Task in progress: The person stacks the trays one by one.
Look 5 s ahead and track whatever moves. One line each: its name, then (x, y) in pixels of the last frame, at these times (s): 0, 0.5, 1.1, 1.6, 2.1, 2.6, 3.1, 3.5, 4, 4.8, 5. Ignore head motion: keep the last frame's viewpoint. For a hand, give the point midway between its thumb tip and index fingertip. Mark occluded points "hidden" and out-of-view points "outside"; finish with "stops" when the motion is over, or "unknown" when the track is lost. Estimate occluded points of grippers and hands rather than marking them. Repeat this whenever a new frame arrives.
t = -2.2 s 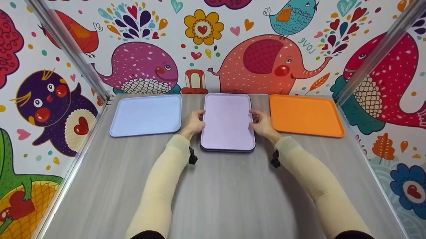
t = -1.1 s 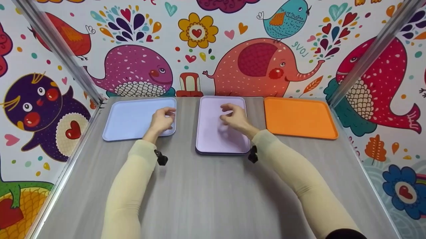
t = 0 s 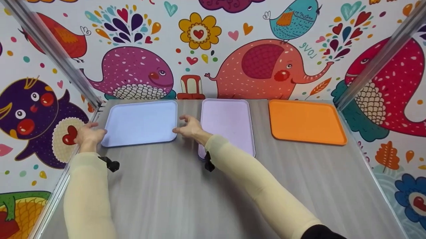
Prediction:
light blue tray: (141, 123) (141, 123) (142, 124) (139, 124) (144, 125) (151, 122) (156, 120) (161, 117) (166, 115) (166, 117) (164, 120)
left hand: (102, 130) (104, 131) (104, 131) (100, 130) (105, 130) (109, 128) (116, 134) (125, 138) (132, 136) (126, 134) (118, 130)
right hand: (176, 128) (169, 129) (175, 131) (177, 127) (184, 124) (193, 123) (195, 119) (194, 119) (184, 130) (188, 127) (188, 127)

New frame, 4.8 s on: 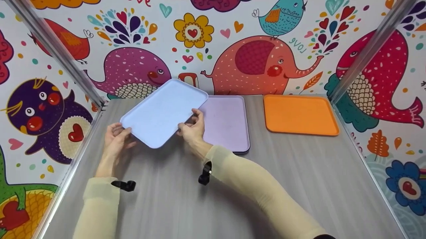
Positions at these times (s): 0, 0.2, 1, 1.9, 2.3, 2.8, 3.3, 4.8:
light blue tray: (164, 112) (163, 115) (156, 128) (173, 122) (183, 120) (198, 119) (211, 120) (223, 122)
left hand: (127, 129) (120, 125) (129, 130) (146, 125) (156, 123) (171, 124) (186, 124) (199, 126)
right hand: (185, 121) (185, 121) (185, 123) (199, 117) (209, 115) (222, 115) (234, 116) (244, 120)

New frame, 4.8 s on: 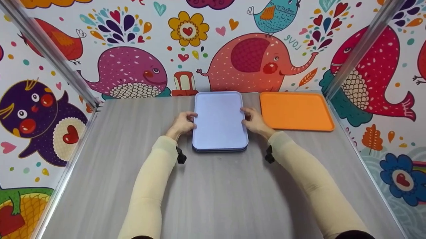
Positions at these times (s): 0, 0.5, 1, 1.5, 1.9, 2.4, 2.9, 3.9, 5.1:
left hand: (196, 125) (195, 123) (201, 116) (224, 110) (237, 107) (255, 115) (260, 119) (262, 118) (254, 111)
right hand: (241, 118) (242, 118) (252, 114) (270, 108) (289, 108) (309, 109) (324, 116) unknown

